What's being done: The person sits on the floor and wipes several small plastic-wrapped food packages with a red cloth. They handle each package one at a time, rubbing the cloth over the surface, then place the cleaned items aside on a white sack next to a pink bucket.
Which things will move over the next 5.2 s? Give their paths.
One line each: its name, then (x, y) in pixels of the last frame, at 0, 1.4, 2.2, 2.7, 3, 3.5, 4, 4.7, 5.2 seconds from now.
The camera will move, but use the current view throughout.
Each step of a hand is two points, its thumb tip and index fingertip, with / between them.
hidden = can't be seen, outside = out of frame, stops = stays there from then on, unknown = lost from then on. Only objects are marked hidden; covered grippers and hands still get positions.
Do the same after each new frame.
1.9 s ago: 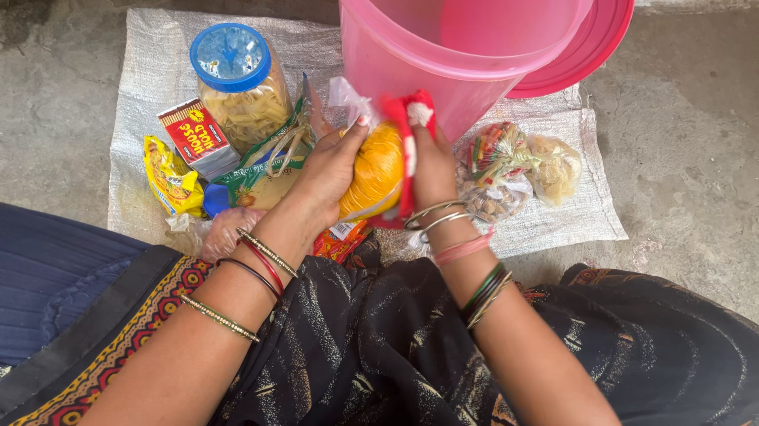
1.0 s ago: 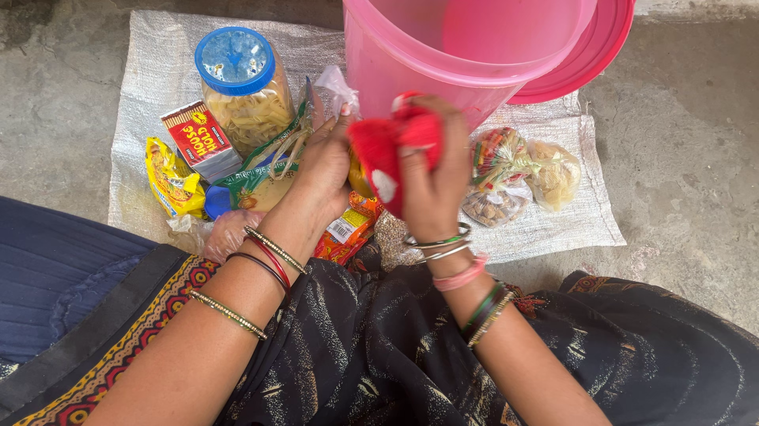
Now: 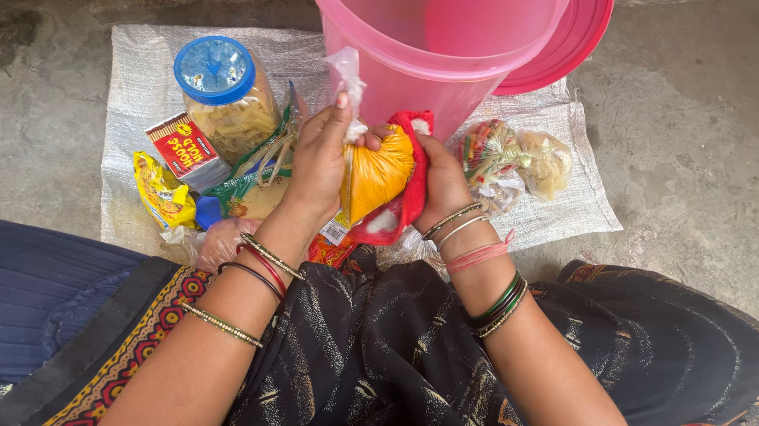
plastic bag of yellow powder: (376, 174) (350, 172) (352, 156) (354, 162) (356, 166) (366, 169) (339, 151) (359, 166) (363, 178)
red cloth with white hearts: (407, 180) (381, 138) (413, 141) (323, 152) (410, 156) (406, 156) (381, 139) (411, 163) (413, 159)
left hand: (343, 97)/(365, 120) (313, 117)/(336, 119) (315, 97)/(355, 109) (310, 102)/(340, 107) (315, 110)/(349, 122) (319, 105)/(338, 135) (310, 104)/(336, 99) (305, 103)/(327, 128) (307, 104)/(328, 135)
right hand: (423, 132)/(393, 129) (393, 123)/(389, 107) (419, 137)/(424, 98) (324, 181)/(335, 126) (434, 118)/(426, 107) (411, 122)/(385, 121) (388, 133)/(395, 105) (432, 127)/(429, 117) (428, 130)/(424, 117)

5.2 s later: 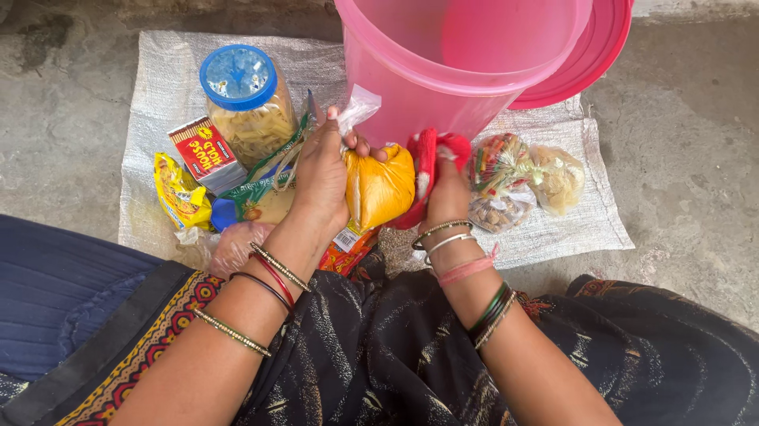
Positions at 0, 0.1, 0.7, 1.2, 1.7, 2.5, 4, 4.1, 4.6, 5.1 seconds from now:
plastic bag of yellow powder: (379, 186) (368, 182) (378, 184) (364, 186) (364, 184) (347, 202) (357, 173) (349, 217) (371, 178) (350, 178)
red cloth with white hearts: (428, 169) (437, 155) (414, 183) (439, 140) (423, 162) (346, 145) (431, 136) (368, 141) (409, 168) (406, 131)
left hand: (329, 112)/(347, 143) (321, 105)/(342, 136) (333, 113)/(352, 145) (317, 117)/(337, 132) (325, 117)/(343, 126) (326, 111)/(340, 119) (306, 94)/(325, 125) (314, 102)/(339, 121) (318, 98)/(329, 133) (327, 112)/(356, 117)
right hand: (445, 141)/(441, 128) (447, 153)/(453, 137) (421, 156)/(398, 148) (457, 138)/(451, 115) (446, 139)/(437, 128) (375, 158)/(383, 139) (440, 142)/(429, 137) (390, 168)/(407, 144) (412, 160)/(385, 153) (398, 149)/(399, 135)

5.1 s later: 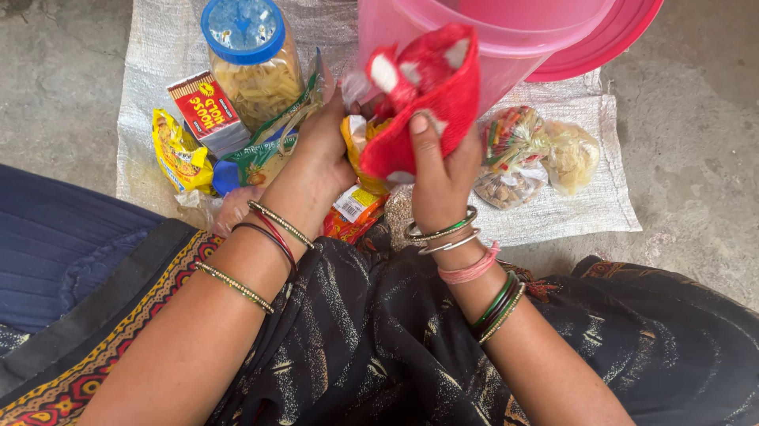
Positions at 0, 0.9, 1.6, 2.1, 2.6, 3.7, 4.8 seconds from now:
plastic bag of yellow powder: (362, 151) (375, 164) (377, 148) (383, 142) (396, 149) (396, 139) (364, 147)
red cloth with white hearts: (427, 101) (406, 128) (441, 113) (439, 108) (456, 124) (443, 103) (417, 124)
left hand: (341, 81)/(370, 87) (322, 56)/(339, 104) (336, 77)/(349, 107) (339, 80)/(358, 99) (348, 74)/(357, 113) (362, 72)/(380, 106) (334, 88)/(339, 90)
right hand: (419, 119)/(419, 105) (407, 119)/(386, 120) (481, 93)/(467, 79) (453, 92)/(447, 80) (475, 103)/(471, 93) (424, 127)/(431, 105) (414, 144)/(413, 109)

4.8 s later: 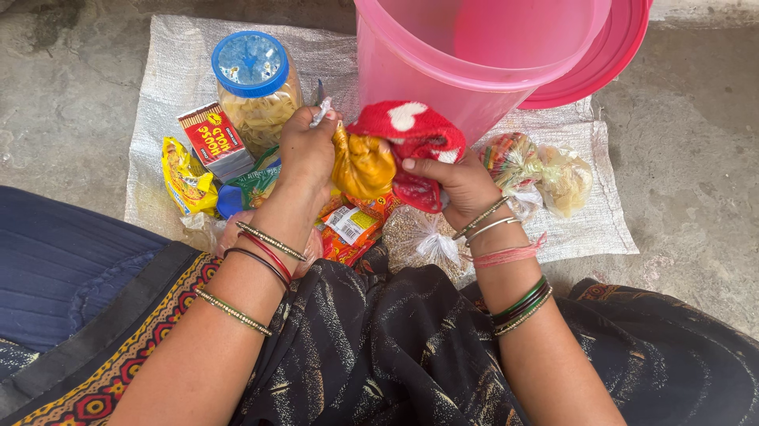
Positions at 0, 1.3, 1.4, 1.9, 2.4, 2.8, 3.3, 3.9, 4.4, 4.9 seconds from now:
plastic bag of yellow powder: (362, 164) (367, 171) (361, 167) (374, 170) (357, 163) (370, 175) (382, 164) (379, 155) (365, 185) (366, 193)
red cloth with white hearts: (412, 142) (431, 141) (430, 128) (414, 154) (414, 127) (378, 122) (411, 115) (436, 141) (393, 119) (381, 126)
left hand: (333, 108)/(338, 110) (328, 94)/(337, 105) (321, 88)/(332, 99) (339, 87)/(351, 102) (326, 109)/(339, 121) (356, 126)/(369, 116) (365, 116)/(379, 118) (359, 104)/(373, 115) (363, 119)/(374, 130) (367, 113)/(378, 125)
right hand: (409, 162)/(408, 128) (442, 132)/(443, 119) (431, 152)/(442, 132) (422, 152)/(400, 145) (430, 135)/(428, 113) (392, 139)/(395, 130) (411, 128)/(406, 112) (429, 147)/(430, 128) (394, 156)/(412, 130) (399, 145)/(408, 128)

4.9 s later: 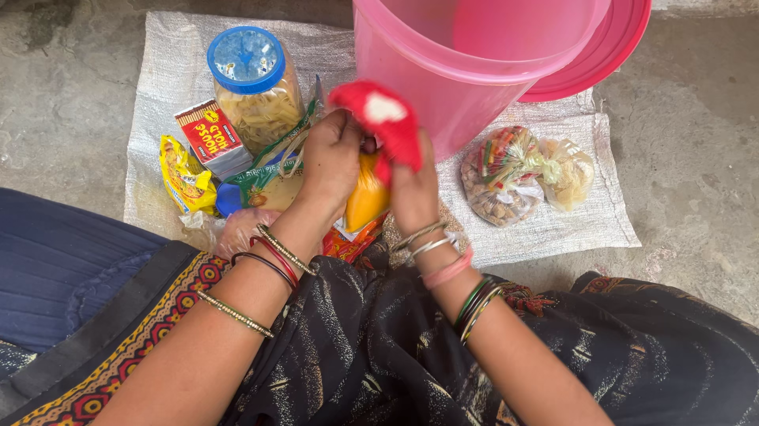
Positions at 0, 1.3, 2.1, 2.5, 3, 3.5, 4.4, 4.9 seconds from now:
plastic bag of yellow powder: (366, 192) (383, 181) (387, 169) (366, 168) (365, 162) (378, 161) (345, 209) (357, 184)
red cloth with white hearts: (381, 124) (418, 152) (443, 136) (460, 117) (430, 122) (407, 185) (378, 124) (394, 133)
left hand: (367, 111)/(378, 123) (347, 95)/(364, 122) (349, 95)/(369, 114) (317, 108)/(334, 125) (317, 90)/(332, 108) (336, 85)/(354, 109) (351, 116)/(361, 127) (339, 102)/(350, 127)
right hand: (399, 143)/(409, 126) (429, 146)/(407, 144) (438, 128)/(427, 121) (423, 138)/(419, 132) (422, 150)/(426, 137) (423, 154)/(392, 153) (364, 183)/(375, 145) (375, 170)/(399, 137)

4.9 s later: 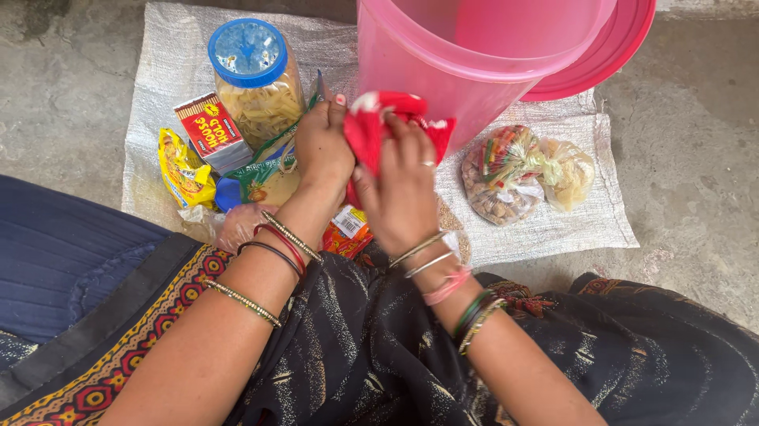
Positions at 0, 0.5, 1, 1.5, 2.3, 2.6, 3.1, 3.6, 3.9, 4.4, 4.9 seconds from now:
plastic bag of yellow powder: (355, 179) (369, 152) (389, 200) (523, 186) (549, 147) (551, 168) stops
red cloth with white hearts: (391, 129) (434, 182) (409, 218) (558, 228) (541, 190) (488, 200) (433, 206) (430, 228) (420, 212) (412, 149) (432, 139)
small orange snack packet: (387, 198) (387, 198) (387, 198) (387, 198) (387, 198) (387, 198) (374, 194) (377, 198) (373, 175) (376, 164) (380, 148)
left hand: (337, 98)/(347, 123) (337, 100)/(353, 125) (403, 138)/(408, 144) (436, 173)/(432, 164) (422, 170)/(418, 171) (399, 153)/(395, 158) (381, 143)/(382, 144) (386, 144)/(384, 146) (379, 143)/(350, 137) (367, 122)/(384, 131) (360, 117)/(382, 122)
right hand: (373, 166)/(397, 133) (448, 138)/(462, 158) (397, 166)/(415, 148) (547, 174)/(568, 162) (574, 147)/(578, 143) (495, 155)/(500, 146) (381, 229)/(356, 212) (401, 210)/(381, 193) (413, 195)/(384, 169) (421, 120)/(425, 93) (459, 128)/(455, 114)

